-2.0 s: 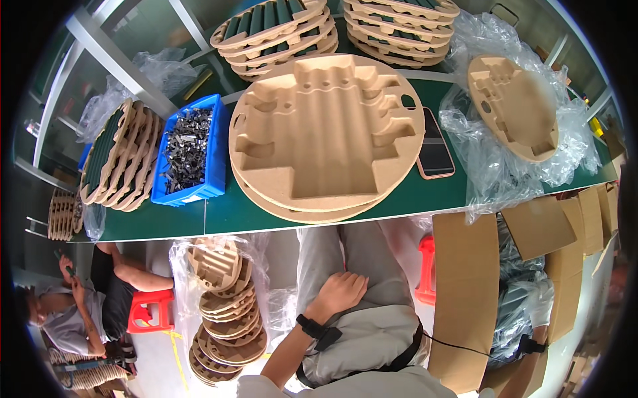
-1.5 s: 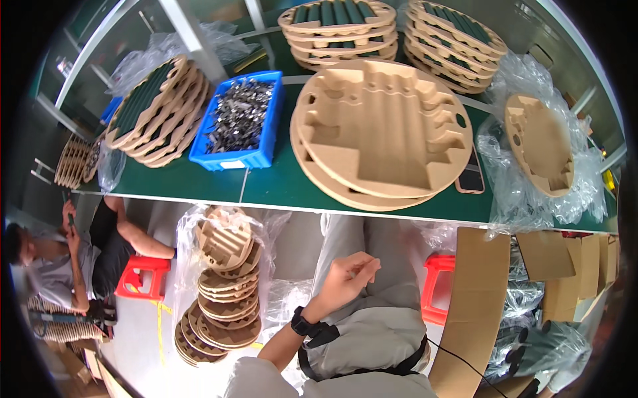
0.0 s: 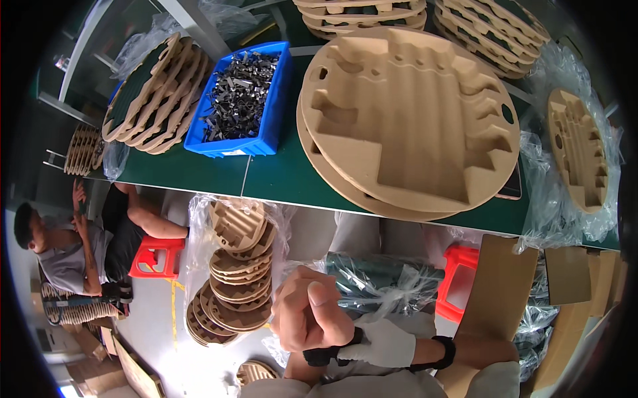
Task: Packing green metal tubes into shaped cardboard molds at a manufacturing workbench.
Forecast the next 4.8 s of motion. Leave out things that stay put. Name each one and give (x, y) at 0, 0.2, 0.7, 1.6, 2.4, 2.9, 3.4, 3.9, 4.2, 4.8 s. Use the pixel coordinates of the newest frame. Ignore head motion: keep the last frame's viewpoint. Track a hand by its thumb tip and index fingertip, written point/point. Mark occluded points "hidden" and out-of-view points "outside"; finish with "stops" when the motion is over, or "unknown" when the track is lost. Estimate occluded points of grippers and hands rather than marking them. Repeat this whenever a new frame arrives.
clear plastic bag of green tubes: (384, 284) (384, 284) (376, 293) (394, 305) (394, 297) (392, 297) (378, 311) (381, 341) (387, 357) (386, 364)
left hand: (313, 286)/(324, 281) (337, 257)/(339, 256) (382, 261)/(375, 261) (371, 329)/(381, 322) (366, 331)/(382, 328) (353, 358)/(366, 354) (352, 376)/(350, 362) (360, 372)/(364, 369) (323, 361)/(340, 359) (329, 355)/(328, 332)
right hand: (339, 354)/(336, 333) (347, 350)/(336, 321) (397, 310)/(389, 261) (404, 308)/(405, 288) (396, 330)/(395, 321) (401, 340)/(401, 335) (405, 314)/(402, 315) (405, 346)/(400, 347) (404, 361)/(411, 350) (400, 344)/(402, 326)

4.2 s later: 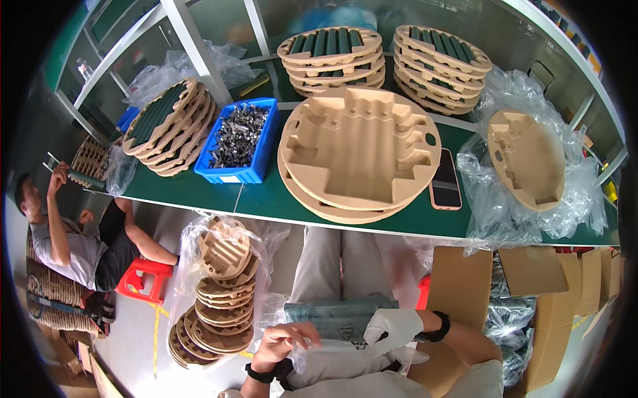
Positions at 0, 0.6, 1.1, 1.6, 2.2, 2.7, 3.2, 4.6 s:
clear plastic bag of green tubes: (339, 320) (337, 326) (335, 353) (330, 337) (326, 336) (321, 334) (322, 333) (344, 330)
left hand: (292, 346)/(308, 349) (297, 340)/(297, 324) (280, 391)/(261, 374) (330, 393)/(328, 386) outside outside/(308, 382) (310, 384)/(294, 363) (322, 317)/(320, 309)
right hand: (369, 354)/(376, 348) (364, 339)/(365, 326) (355, 389)/(350, 386) (356, 348)/(368, 362) (375, 292)/(371, 287) (345, 352)/(347, 352) (323, 366)/(325, 359) (309, 304)/(315, 284)

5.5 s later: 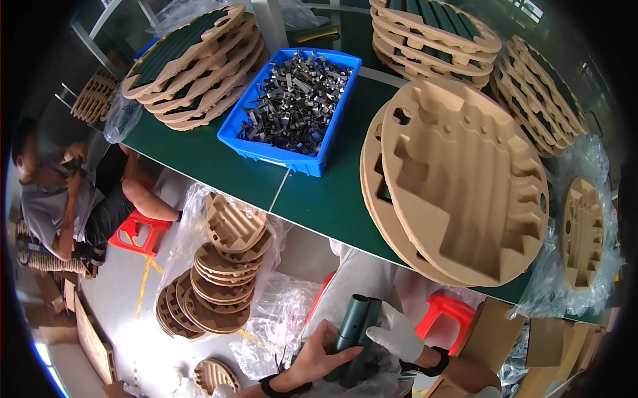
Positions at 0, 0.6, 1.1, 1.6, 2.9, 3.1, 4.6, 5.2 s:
green metal tube: (363, 343) (365, 341) (367, 325) (367, 317) (353, 360) (362, 367) (373, 363) (378, 376)
green metal tube: (348, 336) (347, 339) (349, 324) (352, 314) (331, 354) (342, 363) (348, 372) (351, 378)
small metal spring clip: hidden hidden hidden hidden hidden (379, 361) (390, 352) hidden
left hand: (357, 350)/(338, 339) (363, 351)/(359, 330) (365, 350)/(361, 336) (363, 344)/(362, 326) (341, 383)/(352, 363) (345, 388)/(354, 371) (359, 385)/(357, 365) (359, 390)/(360, 366)
right hand: (363, 329)/(361, 309) (367, 332)/(366, 303) (383, 369)/(382, 319) (307, 111)/(301, 113) (415, 366)/(391, 358) (416, 370)/(390, 361) (397, 370)/(396, 360) (394, 375)/(390, 362)

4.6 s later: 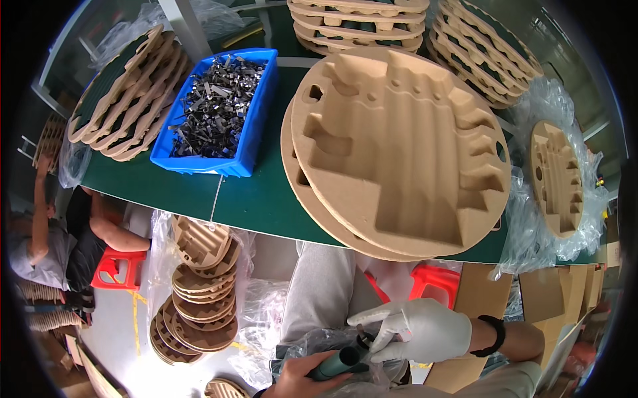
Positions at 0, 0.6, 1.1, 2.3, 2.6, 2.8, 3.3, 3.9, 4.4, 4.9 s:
green metal tube: (357, 352) (366, 365) (373, 374) (347, 365) (358, 363) (363, 360) (363, 367) (373, 383) (355, 366) (357, 388)
green metal tube: (333, 365) (338, 371) (346, 383) (323, 372) (329, 370) (335, 374) (333, 377) (344, 390) (324, 376) (335, 383)
small metal spring clip: (365, 340) hidden hidden (352, 324) (360, 354) (362, 353) (365, 358) (365, 357) (366, 357) hidden
left hand: (348, 377)/(340, 357) (350, 381)/(345, 358) (343, 395)/(355, 369) (337, 389)/(338, 364) (342, 384)/(339, 358) (345, 385)/(341, 361) (341, 389)/(343, 361) outside/(350, 371) (336, 388)/(334, 363) outside/(341, 385)
right hand: (376, 357)/(374, 347) (374, 364)/(366, 351) (327, 329)/(312, 317) (371, 346)/(357, 330) (376, 375)/(367, 357) (376, 373)/(363, 356) (377, 371)/(360, 349) (378, 387)/(363, 368) (375, 379)/(356, 342) (373, 380)/(336, 359)

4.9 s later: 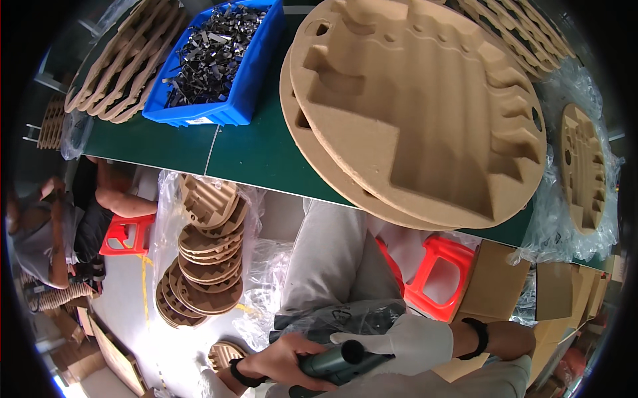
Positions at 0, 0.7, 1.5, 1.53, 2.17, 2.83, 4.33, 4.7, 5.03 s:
green metal tube: (354, 370) (357, 372) (358, 349) (354, 349) (497, 51) (392, 65) (375, 53) stops
green metal tube: (331, 361) (337, 361) (324, 335) (319, 331) (309, 301) (311, 293) (310, 307) outside outside
round molded cardboard tray: (419, 109) (419, 109) (419, 109) (419, 109) (419, 109) (419, 109) (431, 110) (477, 86) (465, 90)
left hand: (330, 387)/(337, 363) (341, 391)/(341, 371) (323, 373)/(337, 348) (318, 372)/(335, 345) (324, 334)/(334, 325) (320, 328)/(328, 329) (327, 333)/(332, 313) outside outside
right hand: (371, 362)/(332, 338) (379, 370)/(352, 341) (366, 357)/(344, 300) (362, 358)/(338, 296) unknown

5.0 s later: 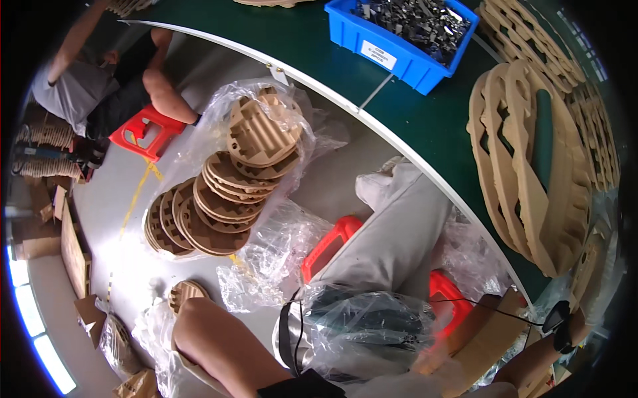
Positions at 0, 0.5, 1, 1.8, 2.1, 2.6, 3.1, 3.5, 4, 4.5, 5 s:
green metal tube: (500, 386) (454, 351) (402, 308) (315, 230) (341, 247) (385, 307) (410, 313) (373, 296) (391, 291) (355, 277) (350, 273)
round molded cardboard tray: (548, 169) (527, 160) (552, 164) stops

